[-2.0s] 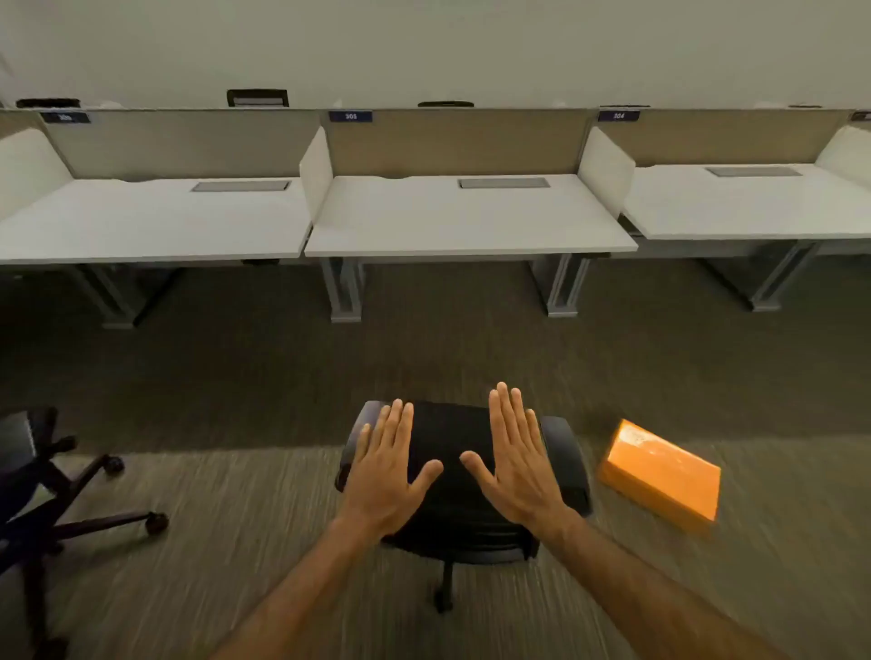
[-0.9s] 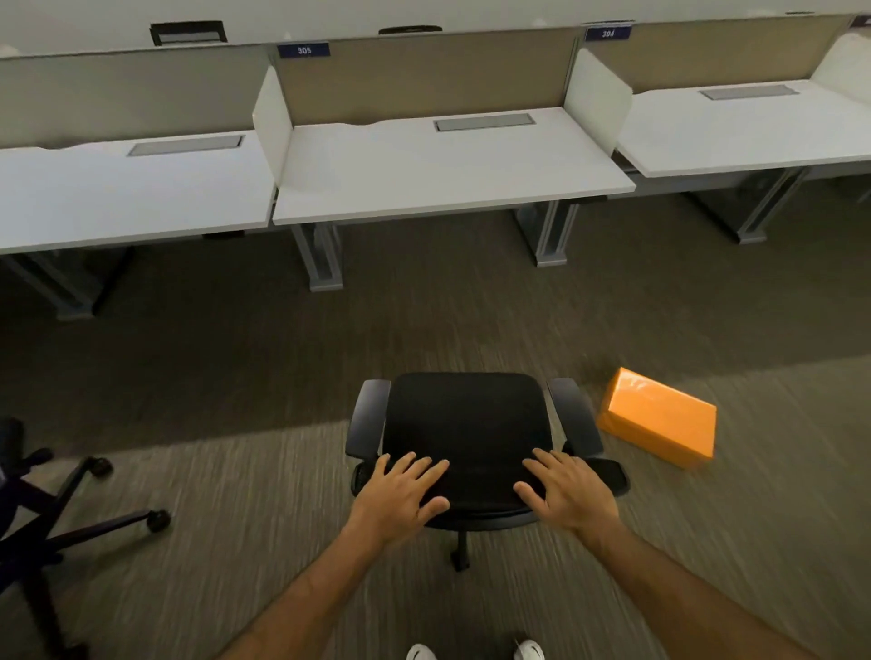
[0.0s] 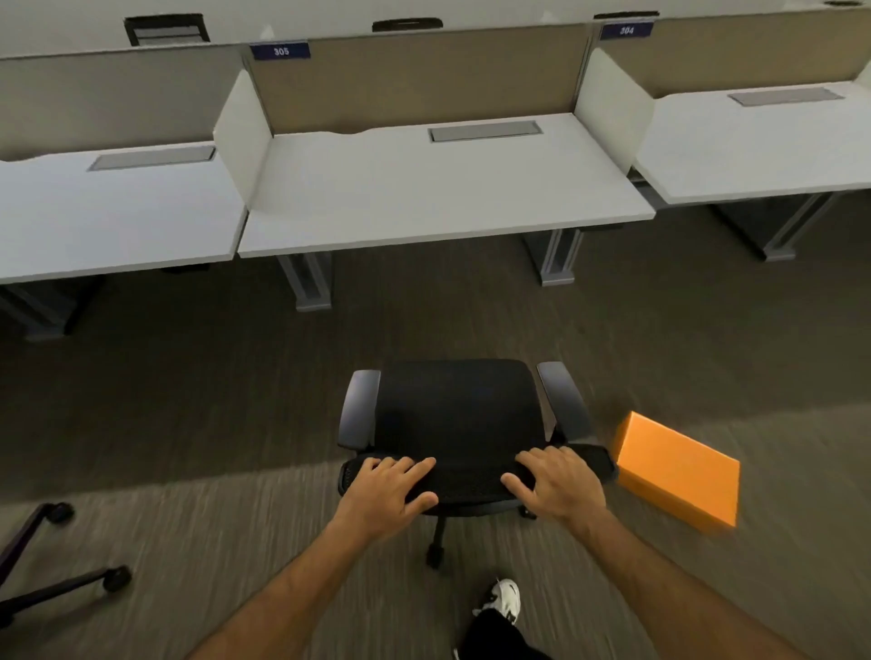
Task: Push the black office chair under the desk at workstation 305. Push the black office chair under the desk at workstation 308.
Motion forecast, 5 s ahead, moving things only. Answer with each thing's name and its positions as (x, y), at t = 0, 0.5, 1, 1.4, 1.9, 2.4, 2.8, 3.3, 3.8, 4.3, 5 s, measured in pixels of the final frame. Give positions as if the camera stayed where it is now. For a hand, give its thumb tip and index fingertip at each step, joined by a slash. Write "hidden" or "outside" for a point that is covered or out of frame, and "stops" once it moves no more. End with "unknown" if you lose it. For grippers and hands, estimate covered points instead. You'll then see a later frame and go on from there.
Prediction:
black mesh office chair: (460, 446) (469, 381) (458, 318) (452, 288) (455, 266) (416, 309) stops
left hand: (436, 488)/(431, 453) (455, 392)/(447, 373) (446, 310)/(441, 300) (439, 269)/(436, 264) (441, 243)/(435, 240) (394, 215)/(376, 211) (278, 253)/(233, 254) outside outside outside unknown
right hand: (504, 471)/(519, 463) (509, 376)/(520, 375) (493, 301)/(504, 306) (484, 263)/(494, 271) (481, 234)/(492, 245) (412, 211)/(407, 211) (288, 242)/(255, 232) (7, 367)/outside outside outside outside

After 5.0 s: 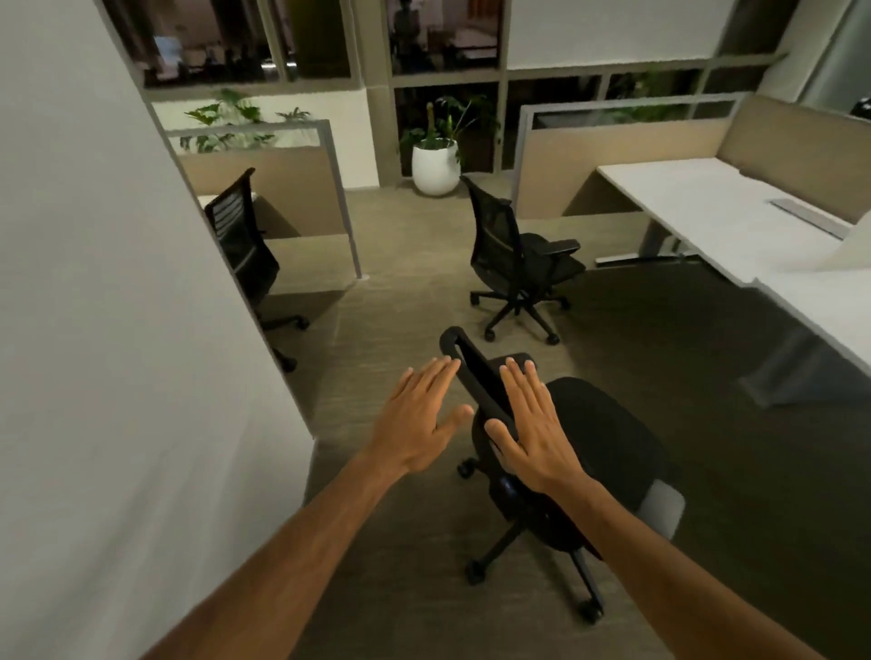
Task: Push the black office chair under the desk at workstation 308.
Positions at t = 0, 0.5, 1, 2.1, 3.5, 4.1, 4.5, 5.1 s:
black office chair with gray trim: (561, 452) (561, 452) (561, 452) (556, 446) (637, 411) (710, 393) (755, 389) (823, 390)
left hand: (469, 402)/(454, 356) (505, 347)/(506, 318) (512, 374)/(529, 353) (472, 374)/(508, 362) (592, 334)/(623, 330) (672, 310)/(703, 313) (728, 308)/(758, 312) (817, 318)/(845, 321)
right hand: (488, 416)/(505, 365) (516, 372)/(541, 334) (523, 386)/(562, 358) (481, 392)/(528, 393) (602, 345)/(644, 358) (680, 324)/(723, 341) (738, 326)/(780, 344) (832, 334)/outside

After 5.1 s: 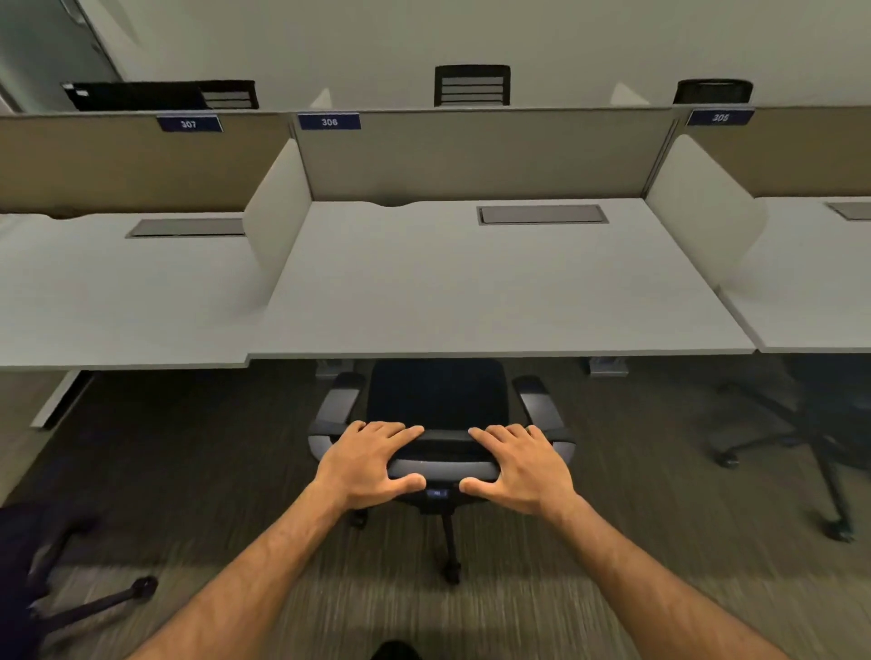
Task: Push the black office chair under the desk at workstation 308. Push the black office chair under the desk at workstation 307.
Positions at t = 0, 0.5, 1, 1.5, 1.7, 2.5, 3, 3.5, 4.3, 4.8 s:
black office chair with gray trim: (440, 433) (445, 385) (457, 369) (479, 376) (429, 393) stops
left hand: (427, 469)/(421, 418) (438, 407)/(435, 370) (455, 388)/(449, 353) (468, 390)/(451, 357) (455, 385)/(434, 355) outside outside unknown
right hand: (460, 475)/(474, 424) (469, 411)/(482, 375) (487, 388)/(495, 357) (506, 382)/(503, 358) (503, 372)/(498, 352) (121, 628)/(82, 577) outside outside outside outside

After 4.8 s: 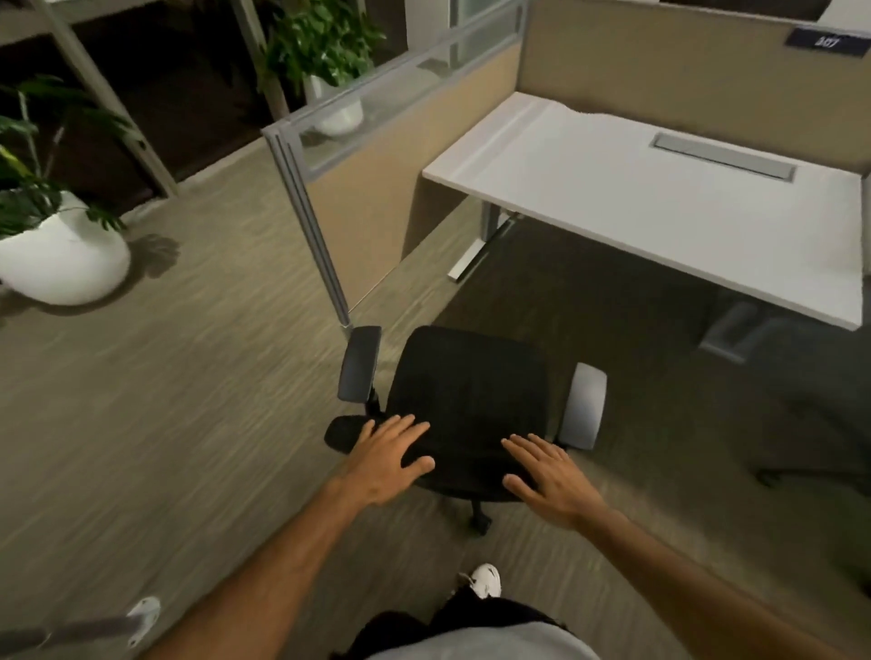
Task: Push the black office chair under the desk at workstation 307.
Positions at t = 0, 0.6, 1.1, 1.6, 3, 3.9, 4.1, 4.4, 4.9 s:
black mesh office chair: (463, 419) (463, 419) (437, 466) (440, 453) (529, 372) (548, 298) (546, 291) (541, 279) (533, 272)
left hand: (429, 457)/(422, 422) (378, 483)/(391, 460) (340, 525)/(366, 501) (353, 489)/(369, 464) (495, 351)/(497, 343) (526, 232)/(523, 238) (525, 221)/(521, 228) (524, 201)/(520, 210) (518, 190)/(517, 196)
right hand: (506, 476)/(506, 441) (482, 519)/(499, 507) (441, 562)/(464, 568) (434, 522)/(457, 526) (564, 371)/(576, 382) (571, 255)/(579, 273) (566, 242)/(574, 259) (559, 221)/(568, 239) (553, 204)/(562, 222)

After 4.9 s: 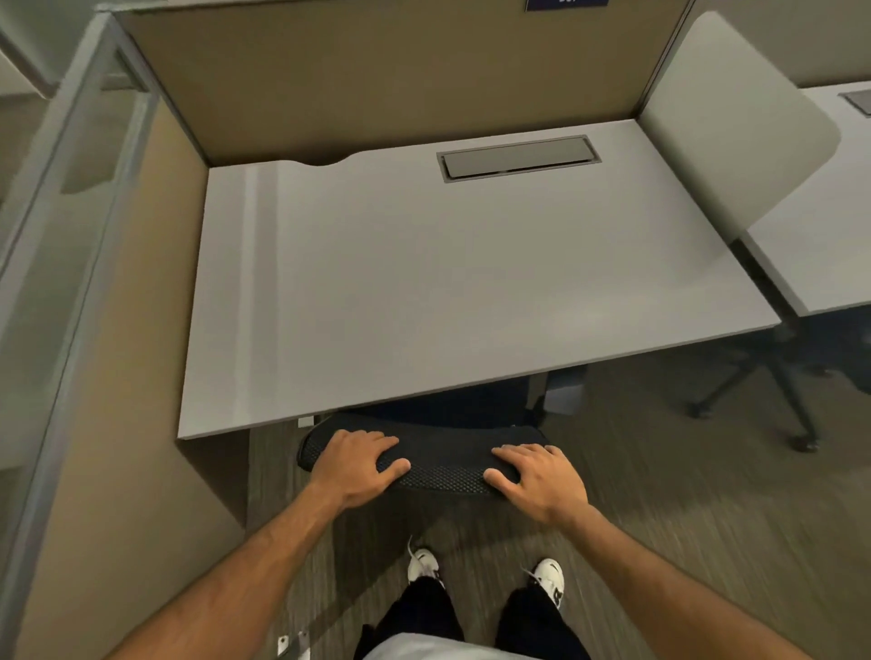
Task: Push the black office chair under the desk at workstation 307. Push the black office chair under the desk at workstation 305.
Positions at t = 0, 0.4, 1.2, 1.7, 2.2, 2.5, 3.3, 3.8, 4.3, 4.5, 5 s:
black mesh office chair: (438, 433) (471, 415) (471, 415) hidden hidden hidden hidden hidden hidden hidden hidden
left hand: (408, 461)/(394, 438) (488, 440)/(470, 416) outside outside outside outside outside outside outside outside outside
right hand: (488, 468)/(495, 447) (549, 445)/(550, 428) outside outside outside outside outside outside outside outside outside

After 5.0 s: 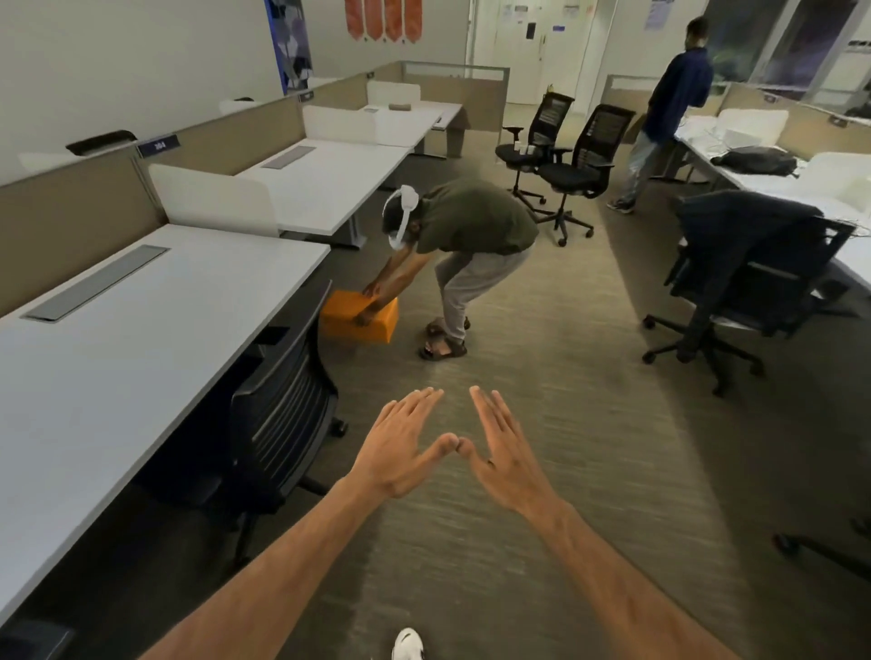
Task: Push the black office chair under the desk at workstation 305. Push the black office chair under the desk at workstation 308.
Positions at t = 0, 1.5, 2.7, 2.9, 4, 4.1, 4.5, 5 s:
black mesh office chair: (252, 429) (252, 429) (260, 376) (253, 370) (247, 328) (252, 316) (272, 290) (272, 290)
left hand: (457, 436)/(440, 390) (297, 321)/(260, 322) (256, 328)/(236, 351) (245, 329)/(226, 351) (224, 329)/(195, 346) (217, 334)/(182, 352) (230, 383)/(185, 419) (358, 491)/(347, 566)
right hand: (456, 439)/(475, 391) (313, 301)/(294, 290) (271, 305)/(272, 316) (260, 305)/(262, 315) (252, 304)/(252, 308) (241, 304)/(236, 308) (218, 343)/(189, 354) (324, 461)/(283, 498)

